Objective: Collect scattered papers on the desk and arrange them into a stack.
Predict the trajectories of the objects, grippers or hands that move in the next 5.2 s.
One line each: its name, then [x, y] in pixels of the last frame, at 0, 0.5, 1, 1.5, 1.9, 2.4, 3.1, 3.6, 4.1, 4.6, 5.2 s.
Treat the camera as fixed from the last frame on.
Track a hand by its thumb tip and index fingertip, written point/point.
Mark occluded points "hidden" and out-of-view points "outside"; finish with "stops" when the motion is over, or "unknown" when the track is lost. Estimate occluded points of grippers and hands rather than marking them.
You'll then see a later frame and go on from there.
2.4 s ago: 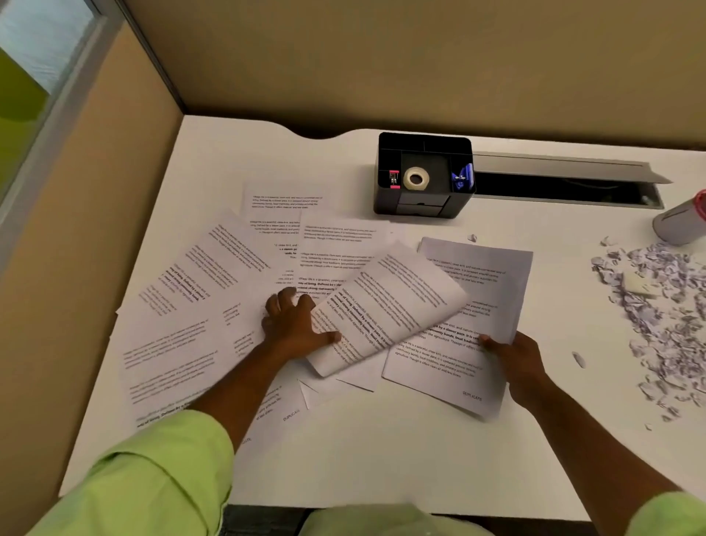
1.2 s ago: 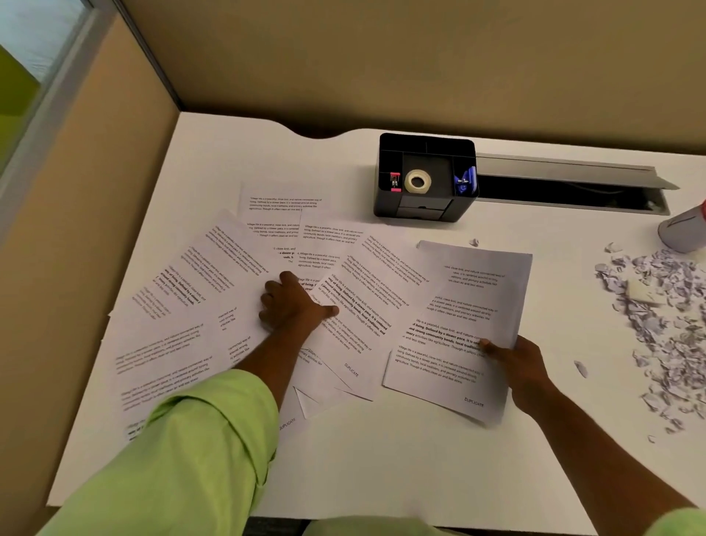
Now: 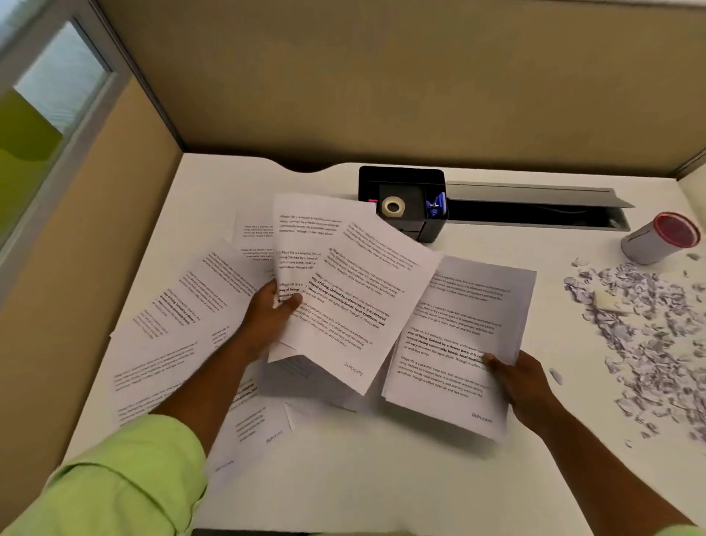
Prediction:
stack of printed papers: [461, 345] [476, 327] [444, 298] [450, 295] [452, 311] [440, 314] [450, 316] [454, 315] [439, 319] [413, 278] [437, 287]
few loose printed sheets: [347, 290] [426, 299] hidden hidden hidden hidden hidden hidden hidden hidden hidden
left hand: [300, 295]/[297, 284] [369, 300]/[359, 284] [392, 310]/[383, 287] [392, 300]/[383, 274] [400, 300]/[379, 265] [392, 324]/[370, 293] [405, 297]/[400, 286] [404, 299]/[393, 280] [406, 322]/[394, 299] [370, 287]/[348, 258] [344, 286]/[285, 270]
right hand: [479, 354]/[482, 348] [471, 325]/[466, 311] [510, 306]/[481, 302] [483, 322]/[482, 300] [482, 306]/[495, 295] [482, 319]/[495, 299] [484, 306]/[492, 290] [490, 323]/[504, 299] [472, 326]/[474, 315] [498, 320]/[511, 318] [500, 313]/[500, 300]

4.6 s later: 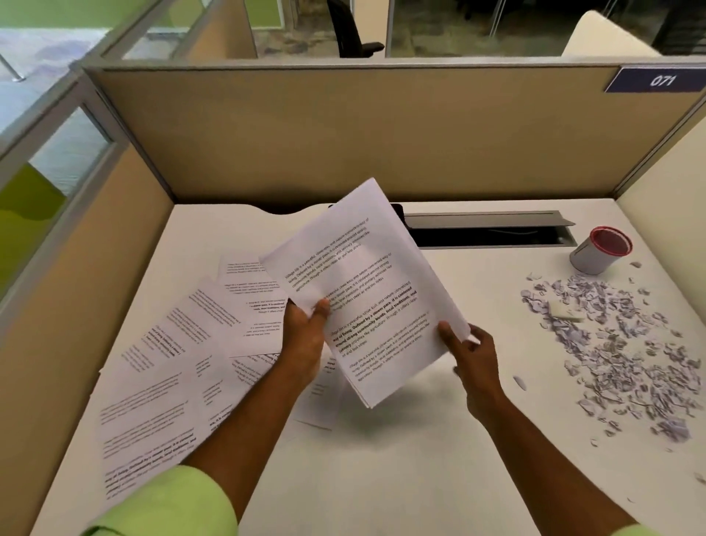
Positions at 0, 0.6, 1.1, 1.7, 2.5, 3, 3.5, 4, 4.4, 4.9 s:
stack of printed papers: [367, 294] [387, 300] [396, 320] [397, 341] [389, 317] [399, 307] [419, 342] [419, 339] [419, 338] [421, 348]
left hand: [329, 304]/[310, 281] [305, 304]/[255, 295] [327, 335]/[321, 325] [334, 342]/[328, 330] [333, 330]/[324, 334] [345, 297]/[350, 290] [372, 331]/[370, 312] [375, 331]/[368, 309] [375, 330]/[365, 309] [376, 355]/[371, 332]
right hand: [442, 325]/[461, 325] [443, 318]/[443, 308] [446, 335]/[455, 320] [449, 342]/[455, 331] [452, 335]/[456, 324] [446, 324]/[447, 303] [450, 340]/[467, 316] [468, 322]/[468, 295] [454, 325]/[498, 283] [446, 359]/[447, 346]

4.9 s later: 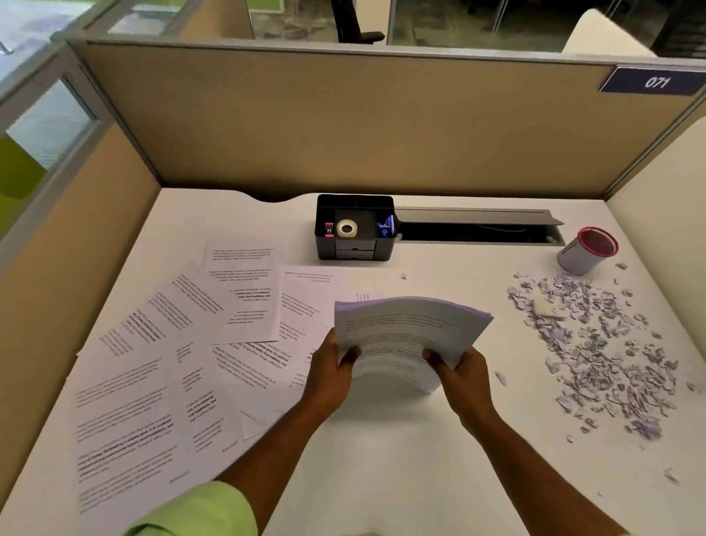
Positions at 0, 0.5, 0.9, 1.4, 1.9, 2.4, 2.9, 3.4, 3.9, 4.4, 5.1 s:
stack of printed papers: [403, 340] [358, 337] [275, 358] [163, 373] [165, 386] [171, 386] [169, 385] [172, 386] [211, 376] [261, 398] [252, 397]
printed paper sheet: [243, 288] [243, 288] [243, 288] [243, 288] [243, 288] [243, 288] [227, 296] [229, 289] [275, 360] [294, 361] [294, 361]
hole-punched printed sheet: [259, 362] [259, 362] [259, 362] [259, 362] [259, 362] [265, 355] [255, 366] [277, 373] [349, 423] [377, 413] [421, 333]
left hand: [357, 347]/[354, 323] [317, 338]/[311, 328] [234, 369]/[235, 352] [124, 385]/[126, 378] [128, 394]/[132, 386] [130, 393]/[134, 384] [129, 392]/[132, 384] [132, 392]/[136, 384] [170, 390]/[173, 377] [226, 411]/[225, 399] [217, 407]/[215, 397]
right hand: [428, 353]/[429, 339] [391, 348]/[392, 337] [324, 341]/[330, 336] [268, 325]/[334, 334] [252, 328]/[333, 332] [269, 335]/[330, 339] [266, 343]/[285, 331] [303, 345]/[314, 328] [365, 379]/[388, 367] [404, 377]/[414, 379] [454, 319]/[451, 320]

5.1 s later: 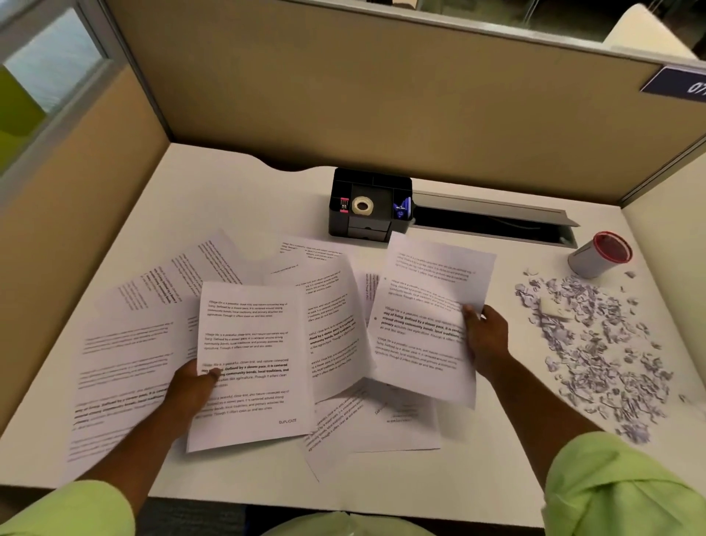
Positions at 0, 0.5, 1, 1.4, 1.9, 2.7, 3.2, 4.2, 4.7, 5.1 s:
stack of printed papers: [253, 365] [220, 361] [191, 372] [200, 382] [199, 383] [242, 355] [330, 327] [337, 293] [342, 303] [339, 307]
printed paper sheet: [333, 326] [333, 326] [333, 326] [333, 326] [318, 325] [293, 323] hidden hidden hidden hidden
hole-punched printed sheet: [430, 318] [412, 301] [383, 299] [324, 332] [316, 330] [380, 321] [347, 321] hidden hidden hidden
left hand: [218, 371]/[215, 362] [184, 372]/[183, 362] [151, 384]/[149, 374] [162, 394]/[160, 386] [162, 395]/[163, 385] [208, 363]/[209, 349] [293, 321]/[297, 324] [290, 296]/[285, 275] [296, 290]/[293, 273] [292, 299]/[286, 278]
right hand: [464, 308]/[460, 309] [446, 278]/[443, 290] [410, 274]/[410, 285] [342, 315]/[374, 310] [315, 339]/[359, 322] [396, 336]/[389, 321] [364, 338]/[372, 323] [370, 306]/[394, 278] [374, 306]/[391, 281] [376, 310]/[386, 294]

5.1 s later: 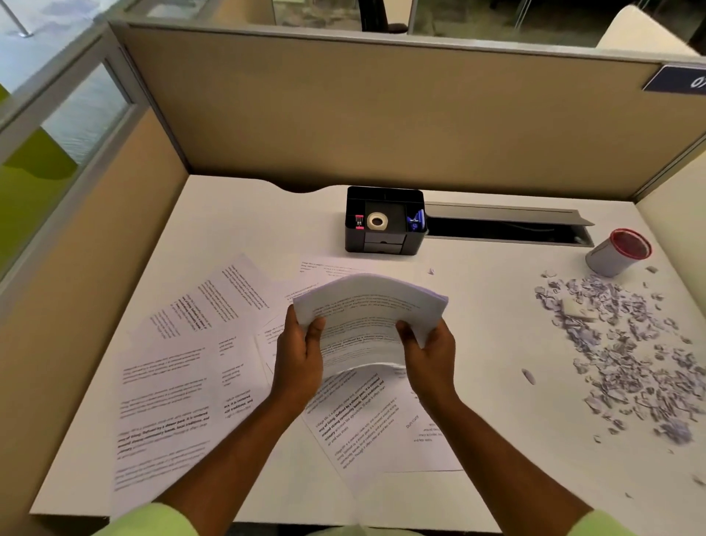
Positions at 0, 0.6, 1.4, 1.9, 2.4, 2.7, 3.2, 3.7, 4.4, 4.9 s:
stack of printed papers: [366, 323] [389, 271] [358, 300] [355, 322] [358, 302] [360, 290] [358, 313] [341, 284] [352, 296] [363, 327]
left hand: [322, 318]/[314, 298] [315, 311]/[284, 305] [288, 313]/[280, 293] [290, 320]/[246, 291] [327, 272]/[331, 264] [313, 279]/[316, 267] [315, 301]/[310, 282] [306, 283]/[298, 271] [265, 262]/[288, 269] [302, 332]/[294, 316]
right hand: [402, 323]/[410, 306] [409, 301]/[415, 288] [413, 309]/[421, 295] [413, 324]/[411, 321] [399, 274]/[425, 244] [397, 299]/[399, 286] [389, 312]/[393, 293] [402, 308]/[442, 290] [418, 302]/[419, 287] [415, 324]/[426, 309]

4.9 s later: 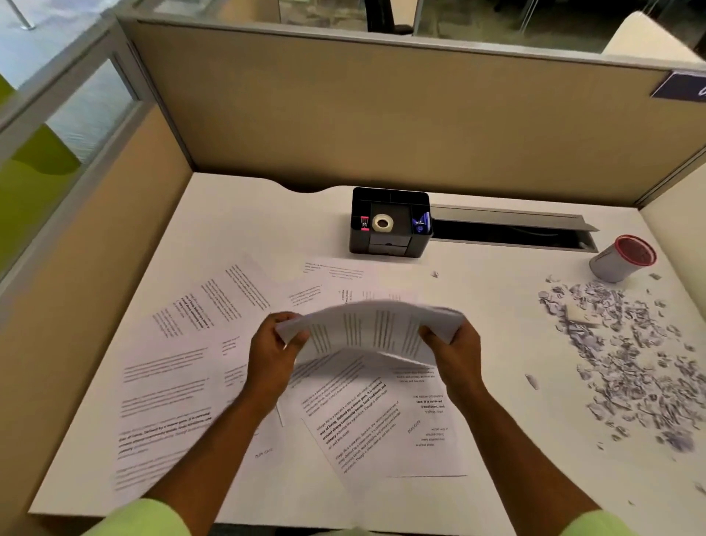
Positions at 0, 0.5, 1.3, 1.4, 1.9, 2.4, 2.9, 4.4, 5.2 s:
stack of printed papers: [370, 329] [373, 335] [371, 321] [358, 313] [368, 288] [362, 312] [360, 306] [297, 364] [263, 361]
printed paper sheet: [349, 409] [349, 409] [349, 409] [349, 409] [349, 409] [349, 409] [349, 409] [357, 419] [407, 381]
left hand: [308, 333]/[301, 318] [304, 340]/[301, 324] [315, 313]/[320, 307] [309, 310]/[310, 293] [315, 285]/[313, 273] [316, 308]/[309, 290] [316, 303]/[311, 285] [258, 356]/[254, 339] [232, 357]/[231, 340]
right hand: [422, 328]/[433, 313] [423, 343]/[425, 334] [411, 331]/[407, 314] [418, 333]/[413, 315] [405, 302]/[408, 285] [400, 302]/[434, 263] [391, 294]/[426, 258] [363, 414]/[405, 376] [436, 391]/[442, 392]

